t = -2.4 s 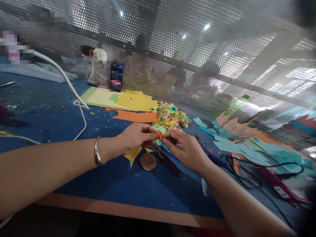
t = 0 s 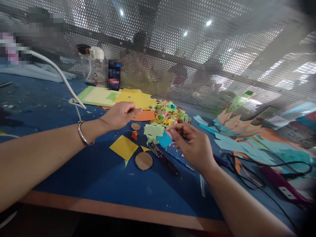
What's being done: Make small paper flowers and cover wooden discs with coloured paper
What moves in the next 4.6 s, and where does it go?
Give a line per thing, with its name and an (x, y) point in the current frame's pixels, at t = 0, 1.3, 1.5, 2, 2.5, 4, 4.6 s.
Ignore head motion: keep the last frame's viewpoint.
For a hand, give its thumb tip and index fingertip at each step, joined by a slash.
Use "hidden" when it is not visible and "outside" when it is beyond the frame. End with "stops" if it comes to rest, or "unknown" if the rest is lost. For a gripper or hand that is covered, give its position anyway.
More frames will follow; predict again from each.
small wooden disc: (135, 126) (135, 127) (136, 126) (136, 114) hidden hidden hidden
yellow paper square: (124, 147) (124, 147) (124, 147) (124, 147) (124, 147) (138, 141) (150, 138)
dark-handled scissors: (164, 159) (164, 159) (164, 159) (164, 159) (164, 159) (164, 151) (173, 133)
left hand: (141, 112)/(131, 117) (135, 122)/(138, 117) (135, 126)/(137, 123) (135, 114)/(136, 113) (134, 117)/(137, 118) (137, 138)/(135, 134) (151, 137)/(146, 129)
right hand: (171, 131)/(169, 133) (173, 130)/(171, 129) (172, 130)/(170, 129) (172, 131)/(170, 130) (170, 133)/(168, 133) (165, 152)/(166, 156) (167, 133)/(170, 133)

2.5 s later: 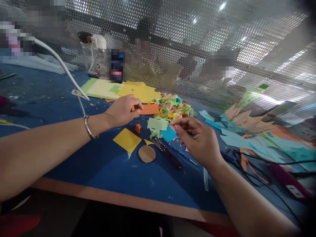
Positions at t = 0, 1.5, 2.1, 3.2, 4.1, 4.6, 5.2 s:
yellow paper square: (127, 140) (142, 134) (155, 131) (153, 125) (156, 126) (154, 128) (150, 118)
dark-handled scissors: (168, 153) (168, 145) (178, 127) (175, 130) stops
left hand: (138, 111)/(141, 111) (141, 131)/(138, 127) (155, 131)/(150, 123) (159, 121)/(159, 124) (162, 123)/(161, 125) (163, 128)/(158, 125) (161, 116)/(157, 112)
right hand: (174, 127)/(172, 127) (168, 146)/(169, 150) (172, 127)/(175, 127) (171, 129)/(171, 136) (168, 132)/(172, 138) (171, 129)/(174, 135) (168, 131)/(171, 135)

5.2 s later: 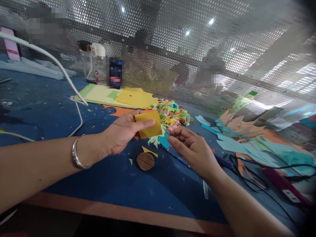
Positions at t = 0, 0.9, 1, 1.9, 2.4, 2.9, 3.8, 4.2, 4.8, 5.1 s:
yellow paper square: (149, 124) (153, 130) (152, 131) (158, 134) (150, 128) (151, 130) (152, 132) (151, 133) stops
dark-handled scissors: (172, 135) (178, 147) (172, 148) (179, 134) (171, 136) (170, 135) (170, 137) (169, 137) stops
left hand: (160, 122)/(156, 118) (159, 132)/(149, 117) (160, 135)/(150, 119) (167, 137)/(163, 129) (163, 129)/(161, 128) (162, 132)/(162, 130) (163, 134)/(163, 132) (163, 136)/(162, 134) (163, 137)/(161, 136) (163, 137)/(159, 137)
right hand: (167, 137)/(170, 141) (162, 145)/(169, 139) (162, 148)/(165, 142) (167, 136)/(167, 137) (167, 137)/(167, 145) (166, 138)/(169, 148) (167, 139)/(172, 152) (166, 140)/(170, 151) stops

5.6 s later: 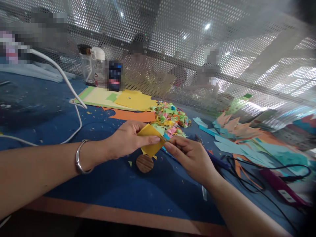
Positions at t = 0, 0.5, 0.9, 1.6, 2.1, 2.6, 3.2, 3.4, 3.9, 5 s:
yellow paper square: (151, 140) (151, 141) (151, 143) (152, 145) (151, 144) (153, 145) (153, 146) (153, 147) (154, 146) (155, 150)
left hand: (162, 140)/(159, 141) (163, 142)/(159, 143) (166, 144)/(160, 143) (168, 146)/(160, 148) (164, 142)/(160, 143) (164, 144)/(158, 147) (164, 144)/(159, 149) (164, 144)/(159, 149) (163, 142)/(160, 147) (165, 145)/(160, 149)

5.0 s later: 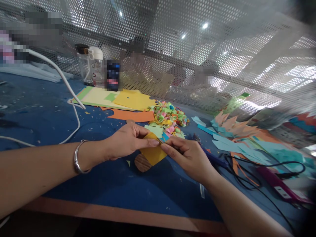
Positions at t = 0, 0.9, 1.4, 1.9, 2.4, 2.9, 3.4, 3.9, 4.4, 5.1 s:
yellow paper square: (153, 149) (154, 152) (155, 152) (155, 154) (156, 156) (156, 154) (156, 156) (156, 156) (154, 158) (118, 160)
left hand: (163, 144)/(158, 148) (162, 146)/(160, 150) (160, 144)/(160, 150) (162, 147)/(162, 150) (165, 148)/(161, 151) (162, 147)/(162, 151) (163, 148)/(160, 154) (166, 150)/(160, 154) (161, 149)/(154, 154) (136, 139)/(127, 142)

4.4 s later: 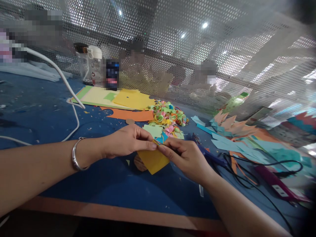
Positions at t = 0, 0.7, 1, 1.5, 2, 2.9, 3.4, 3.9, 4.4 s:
yellow paper square: (153, 157) (117, 159) stops
dark-handled scissors: hidden (162, 147) (163, 154) (162, 157) (161, 160) (157, 162) stops
thin yellow paper strip: hidden hidden (147, 128) (151, 147) (150, 130) (153, 137) (156, 141) (158, 138) (158, 148)
left hand: (160, 148)/(153, 154) (135, 139)/(126, 142) (155, 134)/(152, 132) (150, 151)/(151, 147) (154, 134)/(151, 129) (160, 139)/(155, 136) (160, 136)/(152, 132) (162, 142)/(157, 137) (155, 144)/(163, 141)
right hand: (158, 146)/(171, 159) (157, 148)/(171, 160) (153, 154)/(164, 163) (150, 160)/(161, 162) (150, 164)/(159, 161) (154, 154)/(149, 154) (159, 148)/(157, 149) (161, 136)/(162, 141) (164, 138)/(164, 144)

